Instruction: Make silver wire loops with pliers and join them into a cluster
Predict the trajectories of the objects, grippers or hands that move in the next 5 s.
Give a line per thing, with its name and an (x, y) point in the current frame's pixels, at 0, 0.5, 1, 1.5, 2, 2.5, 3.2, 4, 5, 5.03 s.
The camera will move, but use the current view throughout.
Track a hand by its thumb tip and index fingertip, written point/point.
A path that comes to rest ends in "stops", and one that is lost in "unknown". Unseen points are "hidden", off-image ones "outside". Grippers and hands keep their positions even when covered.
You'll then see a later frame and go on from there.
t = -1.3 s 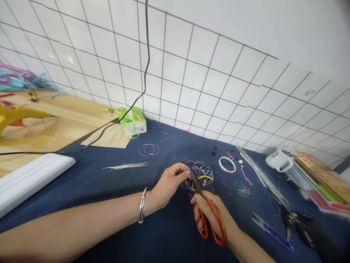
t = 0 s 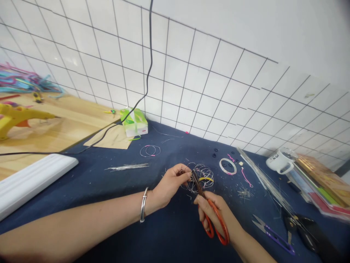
red-handled scissors: (209, 210) (205, 210) (200, 212) (199, 211) (204, 213) (207, 219) (205, 208) (224, 208) (311, 234) (314, 235)
small wire loop cluster: (188, 175) (189, 176) (192, 177) (191, 177) (191, 177) (191, 184) (189, 175) (188, 171) (191, 177) (190, 177)
left hand: (191, 173)/(192, 174) (191, 173)/(190, 176) (192, 173)/(193, 174) (191, 173)/(192, 176) (192, 175)/(193, 179) (195, 188)/(196, 194) (190, 173)/(191, 175) (188, 170)/(191, 173) (192, 176)/(194, 171) (192, 176)/(194, 171)
right hand: (199, 198)/(198, 207) (197, 197)/(195, 204) (190, 205)/(191, 198) (193, 203)/(192, 194) (196, 199)/(196, 207) (199, 197)/(197, 207) (200, 199)/(205, 189) (225, 206)/(224, 198) unknown

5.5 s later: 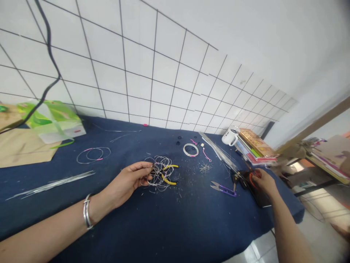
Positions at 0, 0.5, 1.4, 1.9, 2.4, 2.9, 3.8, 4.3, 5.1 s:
red-handled scissors: (252, 176) (241, 163) stops
purple thread snips: (224, 189) (224, 189) (213, 185) (139, 177) (140, 162) (140, 165) (140, 169) (142, 171) (141, 165)
small wire loop cluster: (151, 172) (153, 172) (145, 167) (143, 164) (143, 161) (144, 162) (146, 163) (146, 163) (147, 166)
left hand: (152, 170)/(153, 166) (152, 169)/(154, 166) (145, 164)/(147, 160) (142, 161)/(144, 157) (142, 159)/(145, 156) (144, 161)/(148, 158) (146, 163)/(149, 160) (147, 163)/(151, 160) (147, 166)/(150, 163)
right hand: (255, 177)/(255, 170) (241, 162)/(240, 160) (221, 187)/(220, 186) (148, 180)/(149, 185) (153, 168)/(152, 172) (154, 167)/(153, 177) (159, 164)/(150, 179) (159, 166)/(150, 179) (155, 169)/(152, 176)

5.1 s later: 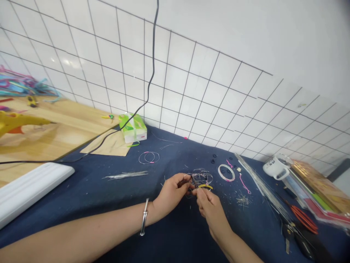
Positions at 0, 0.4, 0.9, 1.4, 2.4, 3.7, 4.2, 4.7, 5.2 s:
purple thread snips: (196, 186) (195, 185) (198, 202) (198, 193) (197, 192) (198, 195) (198, 194) (197, 193) (197, 189)

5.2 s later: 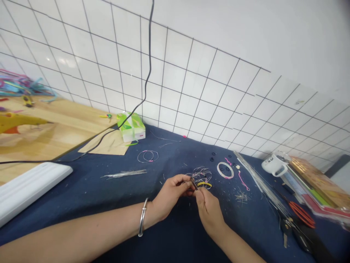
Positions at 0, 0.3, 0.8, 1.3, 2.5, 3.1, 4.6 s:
purple thread snips: (195, 186) (195, 187) (200, 190) (202, 187) (211, 179) (208, 181) (199, 185)
small wire loop cluster: (191, 184) (191, 185) (191, 185) (192, 191) (193, 186) (192, 183) (187, 176)
left hand: (193, 183)/(194, 183) (192, 183)/(193, 183) (192, 183)/(193, 183) (196, 192)/(197, 193) (192, 185)/(190, 185) (193, 184)/(194, 184) (187, 175)/(190, 173)
right hand: (198, 192)/(194, 197) (199, 189)/(196, 198) (197, 194)/(198, 192) (199, 189)/(199, 186) (205, 182)/(205, 183) (205, 184)/(203, 187) (202, 186)/(198, 199)

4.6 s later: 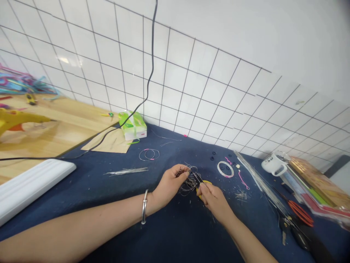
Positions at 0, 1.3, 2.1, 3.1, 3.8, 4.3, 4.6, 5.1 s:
purple thread snips: (200, 183) (199, 184) (201, 184) (199, 184) (201, 183) (205, 183) (208, 187) (198, 191)
small wire loop cluster: (188, 173) (189, 175) (188, 174) (189, 175) (189, 177) (188, 175) (191, 180) (191, 184)
left hand: (189, 172)/(191, 171) (190, 176)/(191, 176) (189, 175)/(192, 173) (189, 176)/(191, 176) (191, 180)/(192, 177) (189, 176)/(190, 175) (193, 181)/(194, 178) (195, 192)/(196, 187)
right hand: (203, 184)/(199, 196) (202, 184)/(201, 196) (202, 185)/(205, 194) (202, 184)/(205, 196) (201, 185)/(201, 190) (205, 184)/(205, 193) (201, 189)/(204, 187) (202, 191)/(199, 189)

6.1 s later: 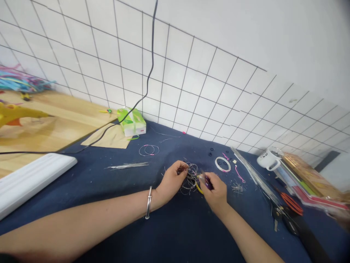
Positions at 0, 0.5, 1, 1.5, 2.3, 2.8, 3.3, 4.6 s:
purple thread snips: (205, 180) (199, 185) (218, 168) (207, 170) (202, 177) stops
small wire loop cluster: (186, 170) (190, 179) (186, 171) (190, 171) (186, 167) stops
left hand: (187, 170)/(189, 168) (195, 182)/(196, 178) (189, 171)/(190, 170) (192, 171)/(194, 168) (188, 168)/(191, 163) (188, 169)/(191, 167) stops
right hand: (203, 180)/(201, 177) (202, 183)/(199, 178) (211, 168)/(211, 173) (208, 173)/(209, 167) (202, 177)/(201, 182) stops

